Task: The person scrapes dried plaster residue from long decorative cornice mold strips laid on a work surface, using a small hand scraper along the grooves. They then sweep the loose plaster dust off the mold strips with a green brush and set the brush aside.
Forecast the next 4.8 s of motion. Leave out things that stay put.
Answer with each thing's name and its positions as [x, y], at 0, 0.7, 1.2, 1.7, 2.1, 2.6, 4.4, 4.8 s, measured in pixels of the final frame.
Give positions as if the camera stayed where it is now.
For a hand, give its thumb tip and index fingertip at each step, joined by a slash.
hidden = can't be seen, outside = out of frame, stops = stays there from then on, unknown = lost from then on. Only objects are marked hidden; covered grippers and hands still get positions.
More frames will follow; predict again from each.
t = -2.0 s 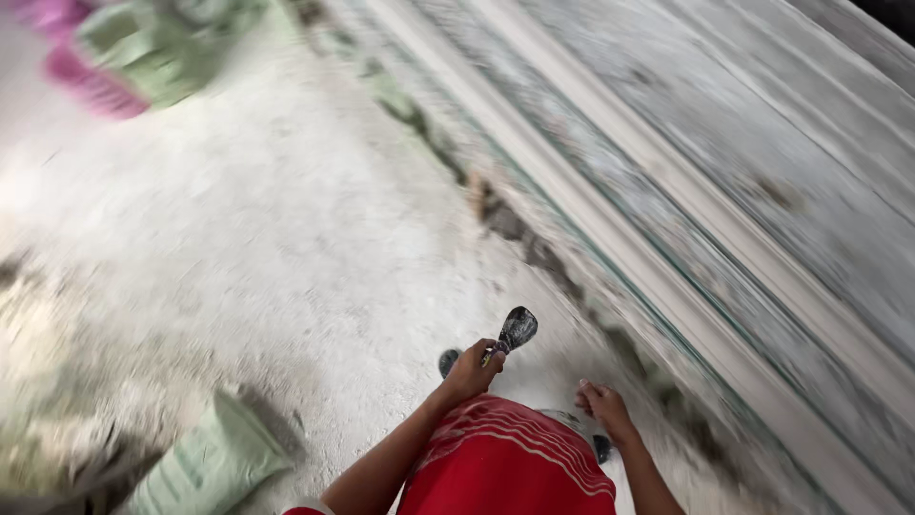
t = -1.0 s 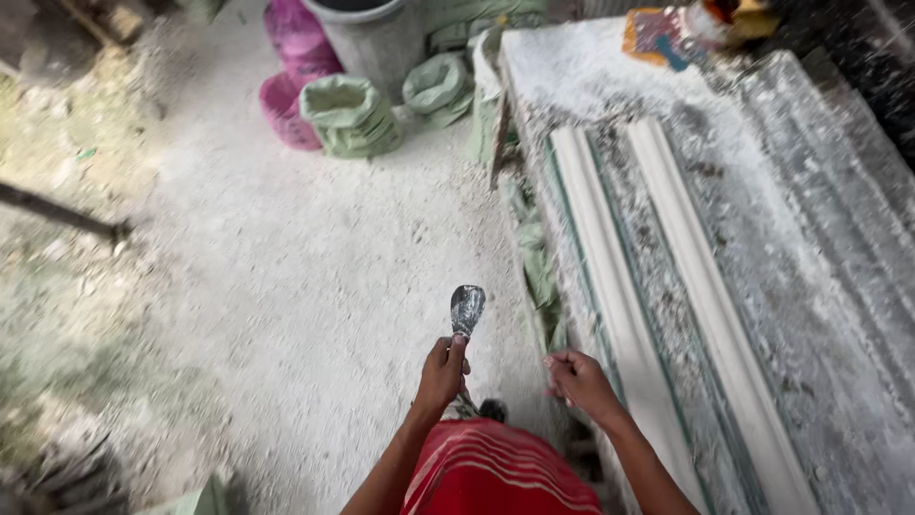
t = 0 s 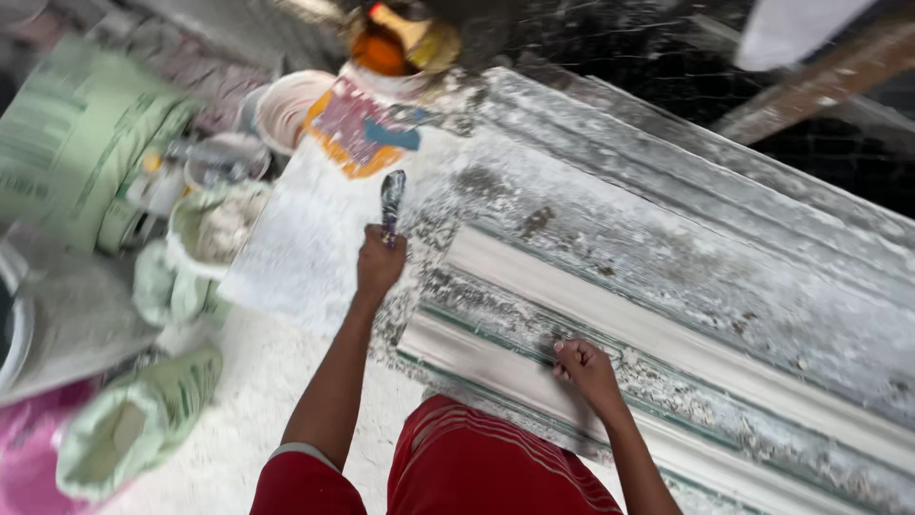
metal scraper with purple handle: [390, 212] [398, 171] stops
green hand brush: hidden outside [632, 281] [376, 241] [411, 248] [557, 313] [640, 390] [541, 299]
left hand: [400, 232]/[382, 227] [487, 203]/[479, 171] [532, 325]/[539, 298] [387, 253]/[383, 253] [406, 260]/[407, 258] [556, 321]/[562, 274] [613, 384]/[599, 344] [511, 301]/[495, 279]
right hand: [562, 345]/[553, 351] outside [693, 234]/[673, 252] [577, 344]/[578, 321] [583, 365]/[583, 350] [593, 353]/[597, 336] [697, 399]/[709, 384] [658, 378]/[660, 373]

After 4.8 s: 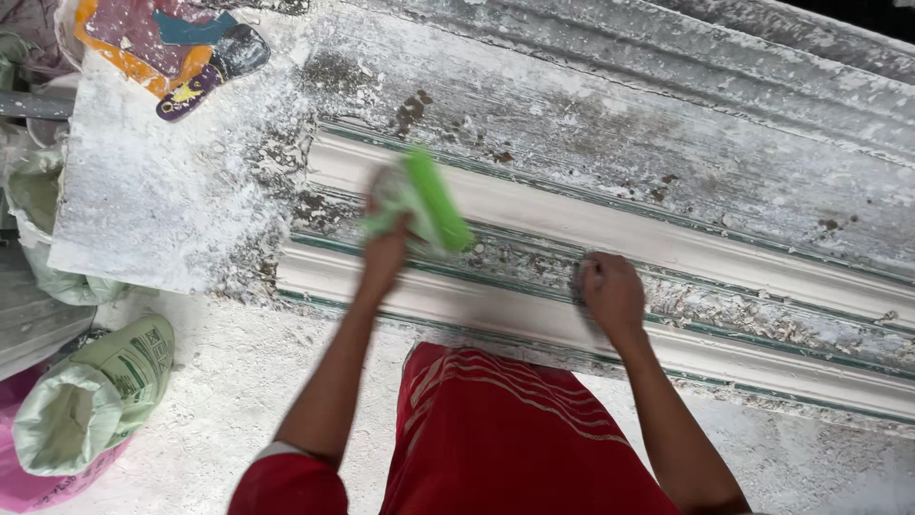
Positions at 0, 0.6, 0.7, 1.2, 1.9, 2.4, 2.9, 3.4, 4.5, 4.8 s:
metal scraper with purple handle: [214, 72] [214, 72] [214, 72] [214, 72] [250, 70] [504, 247] [548, 260] [566, 248] [235, 47] [235, 47]
green hand brush: [419, 203] [346, 170] [330, 161] [417, 253] [438, 237] [438, 237] [438, 237] [438, 237] [423, 239] [432, 261]
left hand: [411, 211]/[389, 189] [330, 191]/[281, 147] [317, 188]/[265, 145] [413, 255]/[415, 246] [240, 108]/[222, 98] [469, 266]/[496, 250] [507, 273]/[527, 264] [533, 261]/[553, 250] [383, 208]/[373, 219] [428, 244]/[411, 249]
right hand: [590, 262]/[593, 257] [488, 253]/[485, 247] [480, 258]/[485, 251] [540, 274]/[541, 276] [548, 288]/[550, 290] [571, 292]/[611, 281] [569, 293]/[611, 283] [571, 294]/[611, 283] [458, 258]/[470, 225] [473, 261]/[483, 240]

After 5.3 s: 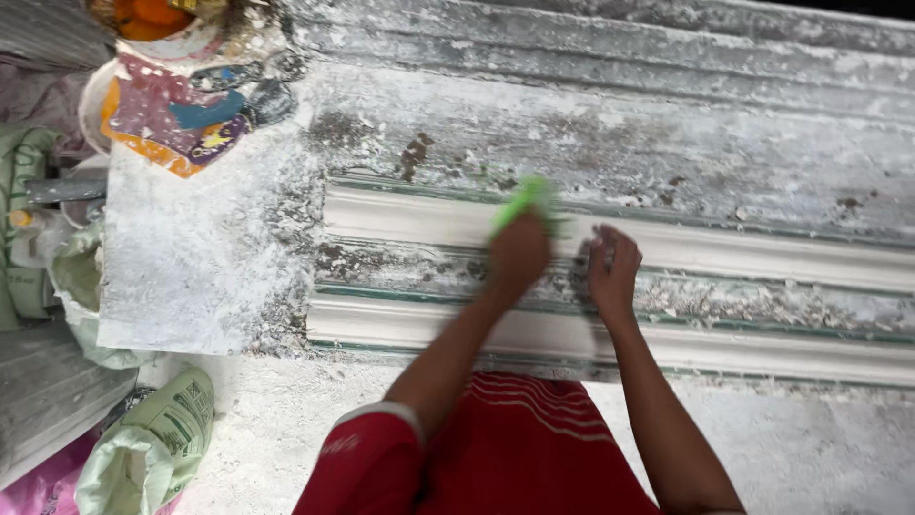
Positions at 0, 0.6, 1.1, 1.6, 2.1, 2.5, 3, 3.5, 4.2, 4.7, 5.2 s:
green hand brush: [525, 207] [601, 213] [477, 191] [675, 173] [714, 293] [416, 327] [374, 295] [484, 408] [212, 353] [348, 370] [558, 383]
left hand: [532, 221]/[521, 209] [606, 200]/[588, 169] [498, 164]/[469, 139] [629, 163]/[595, 147] [682, 295]/[659, 269] [410, 284]/[373, 258] [382, 286]/[359, 260] [489, 373]/[484, 340] [230, 373]/[225, 338] [360, 356]/[314, 336] [516, 369]/[503, 347]
right hand: [598, 248]/[604, 235] [712, 248]/[718, 233] [753, 224]/[755, 205] [799, 249]/[814, 227] [690, 256]/[691, 243] [686, 283]/[692, 259] [669, 305]/[674, 285] [618, 375]/[640, 351] [614, 412]/[609, 402] [679, 401]/[662, 387] [780, 379]/[748, 364]

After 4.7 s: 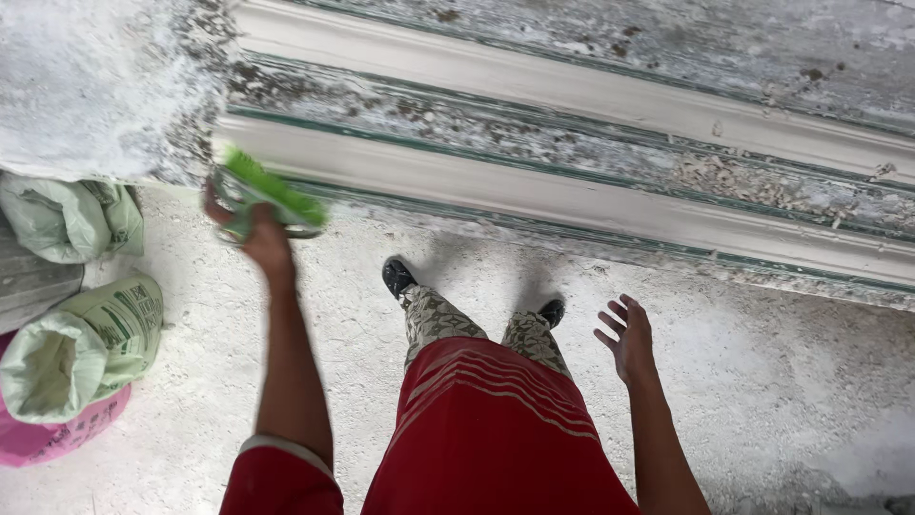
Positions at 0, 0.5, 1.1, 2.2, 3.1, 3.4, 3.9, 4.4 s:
green hand brush: [265, 197] [462, 222] [504, 153] [738, 222] [517, 26] [808, 168] [675, 116] [632, 109]
left hand: [291, 210]/[241, 182] [458, 240]/[446, 216] [482, 159]/[447, 126] [710, 231]/[715, 179] [501, 42]/[477, 6] [805, 146]/[788, 110] [678, 79]/[644, 60] [640, 115]/[581, 96]
right hand: [633, 306]/[618, 298] [738, 290]/[709, 282] [758, 309]/[747, 304] [804, 227]/[820, 206] [855, 248]/[843, 245] [888, 175]/[878, 160] [894, 164]/[898, 141] [818, 160]/[816, 155]

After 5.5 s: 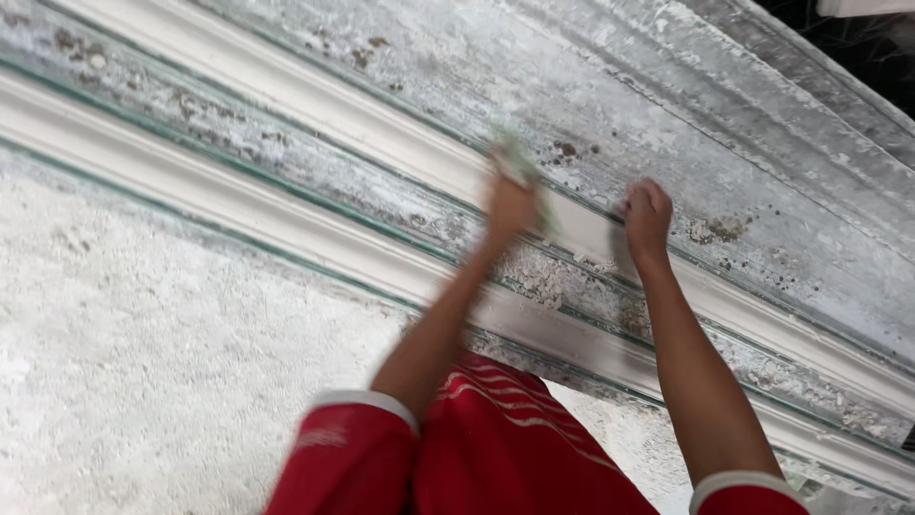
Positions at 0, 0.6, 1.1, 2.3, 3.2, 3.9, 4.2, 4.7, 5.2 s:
green hand brush: [522, 179] [472, 259] [281, 194] [419, 311] [615, 337] [654, 349] [597, 254] [711, 328] [669, 296]
left hand: [536, 171]/[522, 119] [479, 262]/[465, 218] [278, 198]/[239, 154] [423, 323]/[394, 297] [623, 331]/[617, 303] [653, 344]/[646, 308] [548, 276]/[557, 229] [688, 327]/[701, 290] [671, 290]/[673, 254]
right hand: [634, 187]/[627, 196] [664, 403]/[678, 400] [647, 427]/[635, 430] [686, 424]/[667, 411] [733, 419]/[742, 400] [714, 362]/[732, 344] [750, 362]/[772, 353] [749, 333]/[760, 320] [723, 342]/[742, 326]

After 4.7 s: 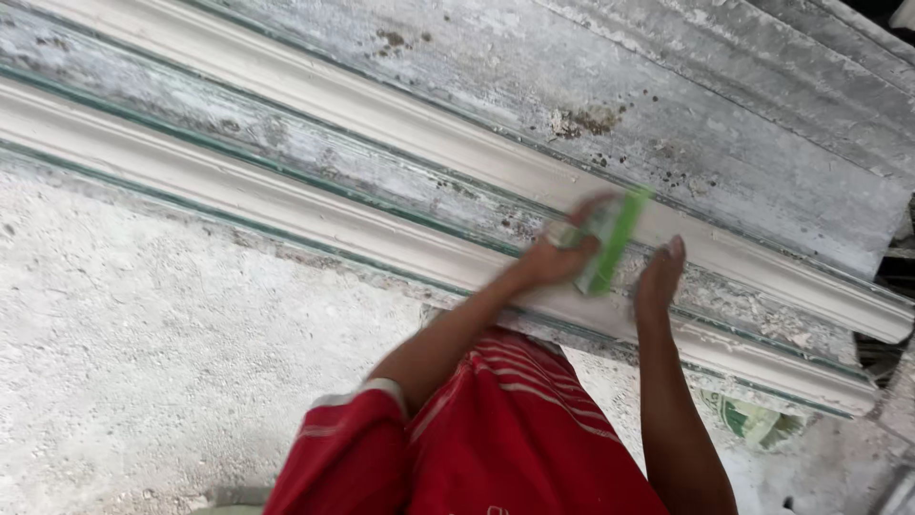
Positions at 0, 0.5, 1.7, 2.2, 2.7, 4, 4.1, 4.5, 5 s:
green hand brush: [605, 240] [556, 209] outside [586, 54] [796, 188] [708, 254] [696, 237] [660, 276] [518, 253]
left hand: [580, 242]/[592, 201] [556, 202]/[555, 163] outside [579, 65]/[584, 30] [780, 193]/[790, 158] [689, 249]/[694, 206] [670, 242]/[675, 196] [654, 279]/[644, 240] [512, 239]/[494, 211]
right hand: [662, 250]/[678, 236] [636, 261]/[656, 243] [678, 223]/[694, 202] [739, 236]/[758, 218] [733, 248]/[750, 231] [760, 242]/[752, 229] [765, 244]/[760, 228] [674, 279]/[681, 256] [720, 333]/[736, 316]

